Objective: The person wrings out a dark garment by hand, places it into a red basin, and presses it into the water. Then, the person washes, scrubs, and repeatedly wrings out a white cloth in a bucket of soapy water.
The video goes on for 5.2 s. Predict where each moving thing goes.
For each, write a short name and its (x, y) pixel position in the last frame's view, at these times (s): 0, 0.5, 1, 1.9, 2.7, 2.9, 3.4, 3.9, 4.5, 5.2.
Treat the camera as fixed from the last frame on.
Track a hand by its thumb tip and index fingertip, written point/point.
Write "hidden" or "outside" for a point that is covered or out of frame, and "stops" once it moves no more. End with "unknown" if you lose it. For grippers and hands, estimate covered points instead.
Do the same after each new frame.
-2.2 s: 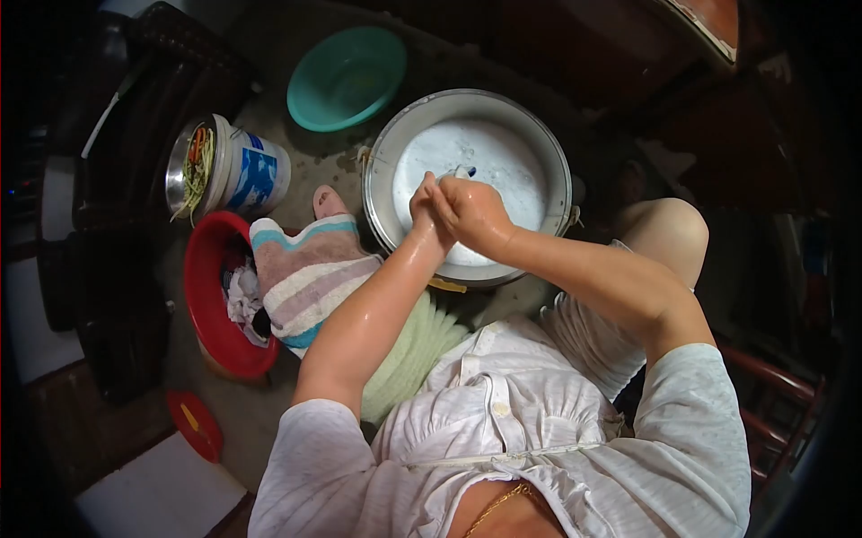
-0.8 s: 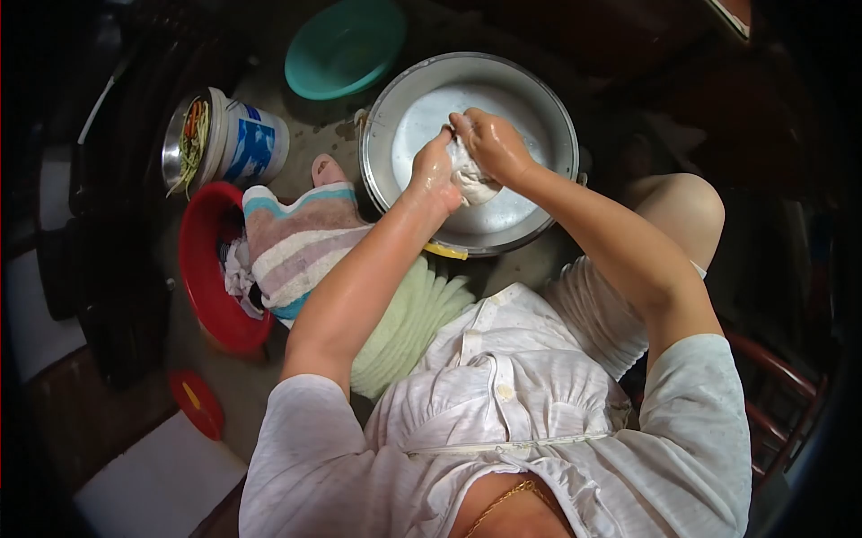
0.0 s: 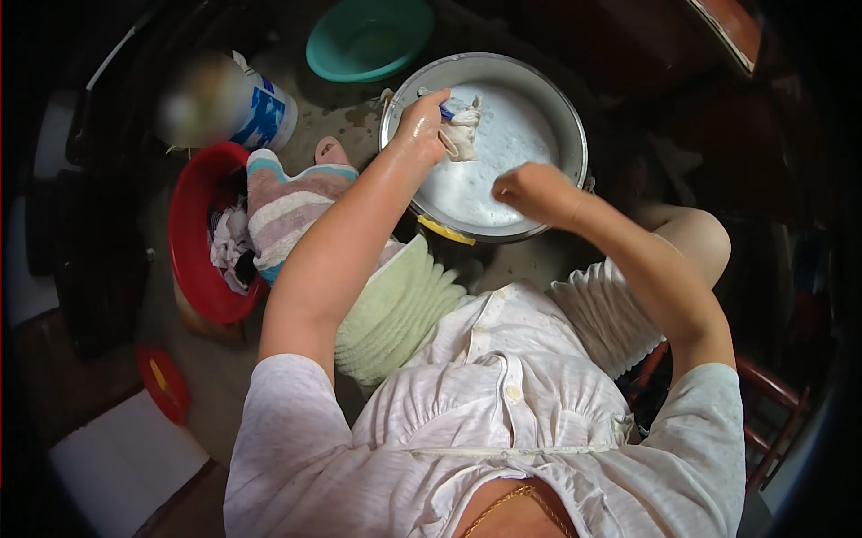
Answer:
white cloth with blue trim: (461, 132) (456, 134) (441, 130) (427, 130) (435, 125) (433, 125) (444, 125) (475, 127) (478, 154) (513, 163)
light green towel: (395, 309) (395, 317) (450, 351) (701, 298) (760, 325) (717, 294) (672, 244) stops
left hand: (443, 90)/(451, 96) (442, 89)/(449, 97) (428, 84)/(435, 90) (413, 91)/(421, 98) (414, 82)/(420, 87) (414, 84)/(421, 88) (424, 83)/(430, 86) (443, 84)/(460, 91) (481, 118)/(510, 136) (515, 120)/(525, 132)
right hand: (505, 199)/(501, 198) (442, 255)/(433, 251) (523, 435)/(521, 430) unknown

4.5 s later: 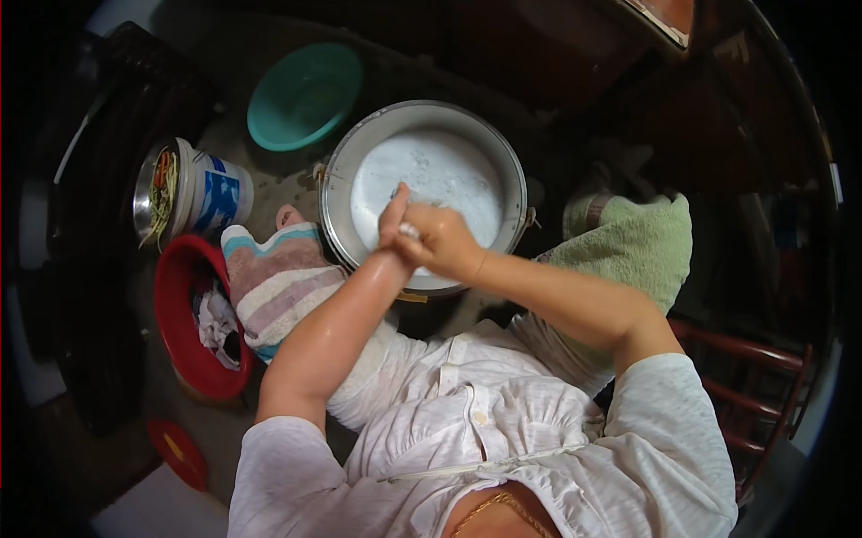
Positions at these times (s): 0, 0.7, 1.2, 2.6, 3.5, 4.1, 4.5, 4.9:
white cloth with blue trim: (408, 229) (448, 219) (425, 221) (418, 219) (423, 188) (449, 185) (418, 200) (440, 247)
left hand: (408, 186)/(439, 196) (438, 183)/(452, 189) (416, 192)/(441, 191) (406, 178)/(430, 184) (393, 168)/(400, 173) (422, 177)/(433, 176) (377, 157)/(397, 157) (392, 168)/(423, 177)
right hand: (391, 235)/(400, 230) (467, 156)/(455, 177) (407, 198)/(418, 201) (406, 192)/(418, 200) (435, 166)/(438, 173) (482, 97)/(474, 105) (430, 144)/(432, 159) (388, 178)/(407, 191)

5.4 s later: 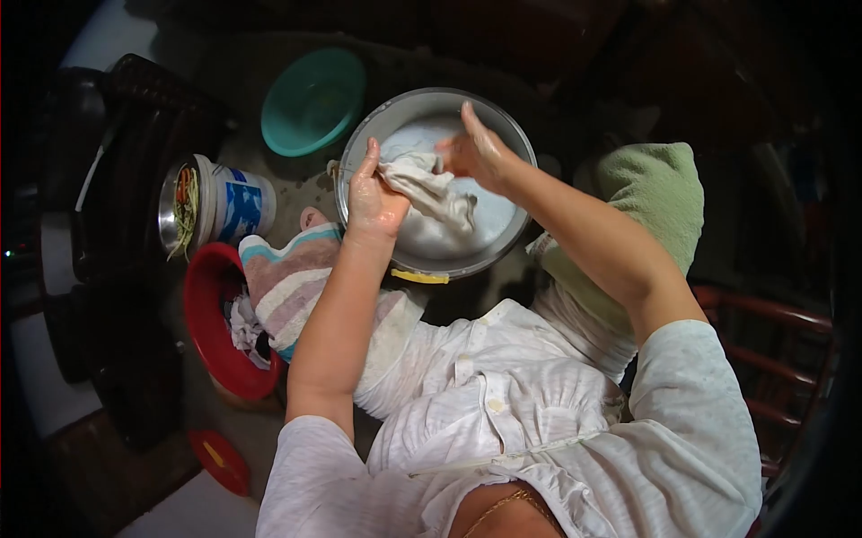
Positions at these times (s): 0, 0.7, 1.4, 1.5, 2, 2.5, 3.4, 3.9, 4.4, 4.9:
white cloth with blue trim: (428, 188) (414, 169) (440, 211) (437, 219) (437, 184) (420, 167) (433, 194) (439, 168) (431, 147) (418, 167)
left hand: (370, 138)/(399, 132) (366, 143)/(384, 138) (405, 152)/(438, 150) (399, 151)/(429, 148) (381, 149)/(406, 144) (371, 147)/(369, 147) (384, 146)/(410, 161) (381, 133)/(398, 131) (387, 140)/(399, 145) (379, 139)/(391, 146)
right hand: (460, 109)/(440, 149) (432, 119)/(431, 133) (405, 152)/(420, 166) (402, 152)/(418, 165) (433, 113)/(431, 124) (436, 137)/(443, 139) (419, 156)/(419, 146) (425, 138)/(415, 148) (459, 95)/(454, 97) (415, 128)/(407, 125)

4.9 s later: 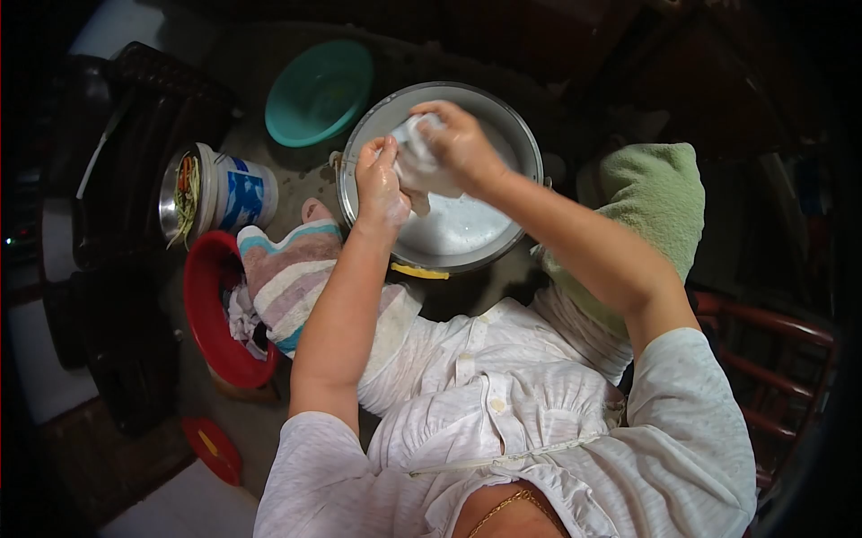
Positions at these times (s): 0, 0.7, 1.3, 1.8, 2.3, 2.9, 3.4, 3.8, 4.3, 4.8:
white cloth with blue trim: (422, 161) (414, 213) (424, 166) (424, 199) (447, 168) (427, 143) (428, 151) (412, 195) (396, 207) (438, 182)
left hand: (383, 132)/(395, 139) (398, 155)/(424, 163) (359, 137)/(384, 159) (390, 148)/(421, 147) (414, 139)/(437, 150) (369, 140)/(370, 134) (386, 135)/(398, 131) (371, 140)/(392, 141) (380, 148)/(401, 161) (380, 130)/(399, 144)
right hand: (420, 122)/(412, 119) (398, 181)/(412, 181) (425, 137)/(428, 143) (400, 163)/(413, 170) (443, 93)/(445, 123) (457, 128)/(457, 126) (449, 98)/(443, 102) (395, 162)/(386, 160) (384, 199)/(397, 197) (429, 153)/(427, 158)

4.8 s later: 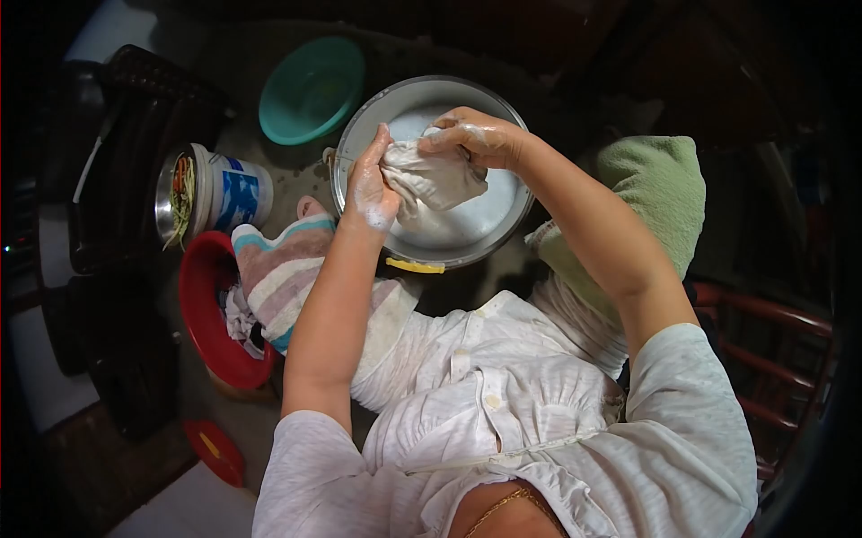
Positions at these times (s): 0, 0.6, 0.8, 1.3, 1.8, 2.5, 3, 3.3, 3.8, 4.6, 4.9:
white cloth with blue trim: (431, 175) (421, 195) (394, 198) (445, 175) (407, 154) (393, 198) (427, 184) (425, 151) (427, 174) (405, 189) (427, 203)
left hand: (371, 124)/(391, 137) (381, 143)/(405, 144) (371, 140)/(394, 150) (436, 147)/(452, 154) (366, 129)/(406, 122) (368, 142)/(403, 147) (396, 144)/(420, 139) (390, 163)/(392, 152) (392, 162)/(400, 151) (364, 138)/(387, 140) (384, 142)/(416, 142)
right hand: (422, 145)/(419, 150) (396, 167)/(413, 165) (392, 185)/(402, 179) (421, 86)/(432, 122) (437, 109)/(421, 112) (383, 175)/(387, 174) (413, 132)/(416, 141) (438, 75)/(420, 106) (420, 129)/(405, 126) (386, 163)/(376, 155) (399, 157)/(408, 155)

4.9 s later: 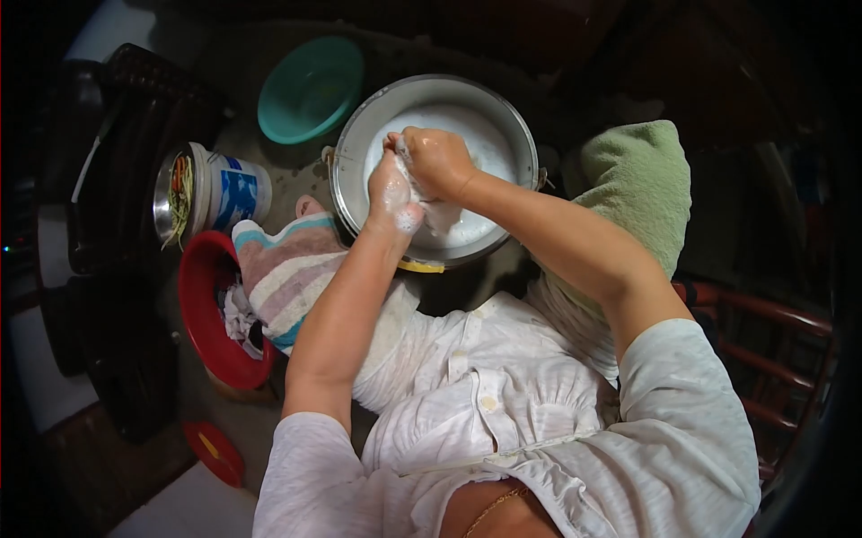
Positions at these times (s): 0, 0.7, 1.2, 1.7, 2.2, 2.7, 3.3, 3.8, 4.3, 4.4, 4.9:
white cloth with blue trim: (427, 199) (427, 163) (402, 152) (413, 191) (425, 192) (406, 165) (414, 177) (426, 146) (420, 197) (412, 217) (441, 199)
left hand: (384, 139)/(415, 140) (403, 136)/(416, 141) (347, 131)/(366, 128) (383, 141)/(410, 142) (388, 142)/(416, 141) (356, 142)/(381, 142) (370, 144)/(410, 147) (400, 139)/(408, 138) (370, 143)/(395, 153) (376, 152)/(410, 155) (399, 130)/(439, 138)
right hand: (399, 154)/(407, 152) (418, 106)/(436, 129) (431, 109)/(417, 117) (390, 165)/(396, 164) (402, 133)/(408, 142) (414, 135)/(404, 127) (369, 187)/(379, 181) (440, 87)/(437, 115) (369, 178)/(386, 185) (370, 190)/(384, 188) (401, 130)/(409, 138)

